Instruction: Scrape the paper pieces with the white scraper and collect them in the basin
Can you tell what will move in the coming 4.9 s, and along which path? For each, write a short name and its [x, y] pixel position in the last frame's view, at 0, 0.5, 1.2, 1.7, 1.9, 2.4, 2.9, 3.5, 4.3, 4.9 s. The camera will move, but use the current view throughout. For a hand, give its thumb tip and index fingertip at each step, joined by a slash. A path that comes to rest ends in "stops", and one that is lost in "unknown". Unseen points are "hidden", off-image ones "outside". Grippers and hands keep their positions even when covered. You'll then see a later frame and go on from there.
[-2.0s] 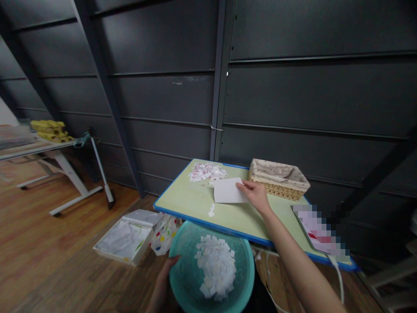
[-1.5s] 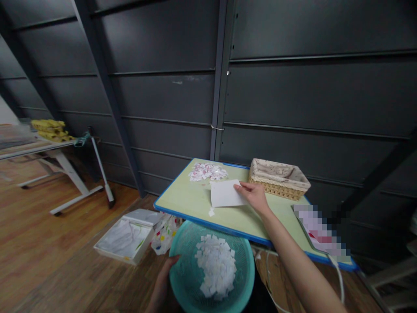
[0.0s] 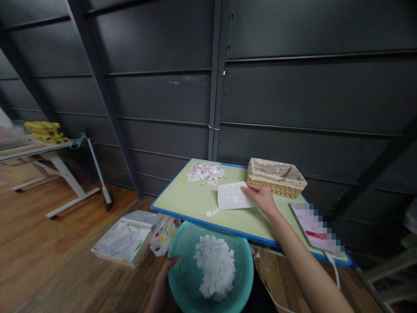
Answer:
white scraper: [234, 197] [231, 197] [237, 196] [232, 186] [230, 190] [226, 190] [233, 203] [228, 196] [229, 191] [229, 194]
small white paper pieces: [212, 212] [209, 214] [219, 210] [212, 201] [212, 201] [211, 202] stops
right hand: [242, 188]/[240, 188] [240, 190]/[238, 189] [244, 188]/[243, 187] [241, 182]/[241, 180] [240, 184]/[239, 182] [236, 185]/[235, 182] [245, 197]/[244, 194] [238, 190]/[237, 187] stops

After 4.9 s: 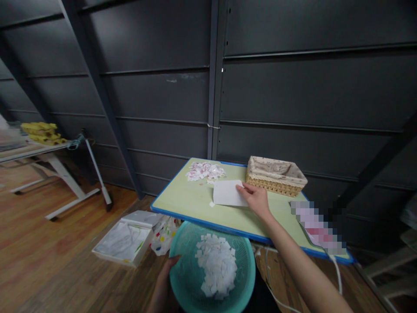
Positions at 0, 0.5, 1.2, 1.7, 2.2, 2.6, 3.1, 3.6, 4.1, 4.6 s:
white scraper: [229, 193] [227, 196] [229, 195] [230, 190] [234, 189] [232, 190] [233, 189] [232, 191] [231, 192] [233, 201]
small white paper pieces: [212, 204] [213, 206] [215, 212] [216, 202] [217, 200] [216, 200] [216, 201] [215, 202] [214, 206] [213, 215]
right hand: [238, 187]/[238, 185] [239, 190]/[237, 188] [239, 188]/[238, 186] [240, 186]/[239, 183] [243, 184]/[243, 182] [241, 184]/[242, 183] [242, 184]/[243, 183] [241, 185]/[242, 184] [240, 187]/[240, 186] [243, 194]/[241, 192]

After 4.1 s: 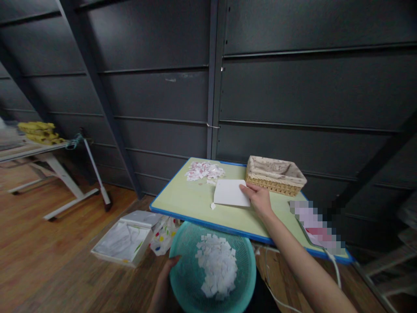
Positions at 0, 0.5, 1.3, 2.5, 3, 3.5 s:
white scraper: [231, 192] [233, 200] [232, 201] [220, 205] [223, 204] [228, 207]
small white paper pieces: [213, 206] [212, 215] [212, 215] [207, 219] [208, 222] hidden
right hand: [240, 186]/[240, 186] [242, 194]/[241, 192] [241, 194]/[240, 192] [233, 202]/[231, 198] [235, 200]/[233, 197] [241, 202]/[240, 197]

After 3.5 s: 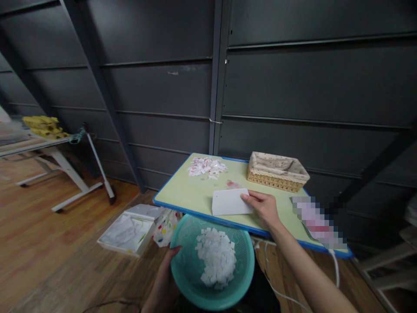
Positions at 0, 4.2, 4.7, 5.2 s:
white scraper: [230, 202] [217, 175] [215, 174] [224, 176]
right hand: [243, 197]/[241, 192] [226, 169]/[226, 166] [224, 169]/[224, 166] [232, 169]/[231, 167]

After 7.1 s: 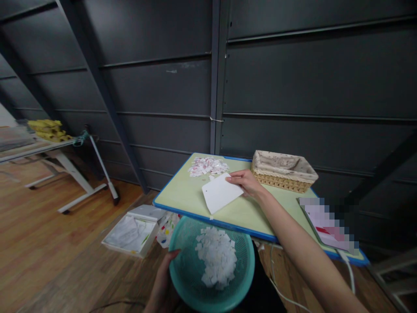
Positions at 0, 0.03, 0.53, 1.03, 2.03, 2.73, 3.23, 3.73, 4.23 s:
white scraper: [221, 192] [221, 192] [228, 170] [224, 171] [223, 176] [227, 178] [225, 184] [217, 202] [230, 175]
right hand: [226, 183]/[224, 184] [226, 183]/[224, 184] [236, 165]/[237, 164] [232, 168]/[230, 166] [231, 170]/[230, 167] [235, 171]/[234, 169] [233, 175]/[231, 174] [223, 189]/[220, 189] [239, 167]/[238, 166]

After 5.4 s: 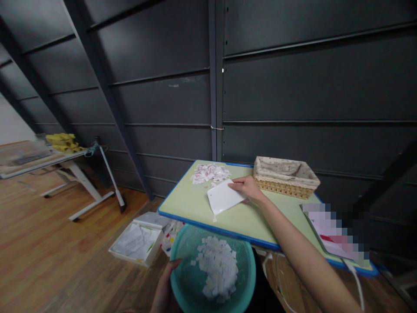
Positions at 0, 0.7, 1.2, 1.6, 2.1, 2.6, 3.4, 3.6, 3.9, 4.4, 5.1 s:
white scraper: [224, 197] [227, 177] [224, 178] [223, 179] [226, 180] [226, 188] [229, 188] [229, 177] [227, 188] [224, 189] [247, 192]
right hand: [229, 186]/[229, 190] [236, 174]/[236, 172] [231, 174]/[230, 171] [231, 174]/[230, 172] [233, 175]/[234, 172] [232, 178]/[233, 176] [234, 178]/[234, 176] [236, 173]/[237, 171] [233, 179]/[233, 178] [232, 180]/[232, 177] [230, 173]/[231, 184]

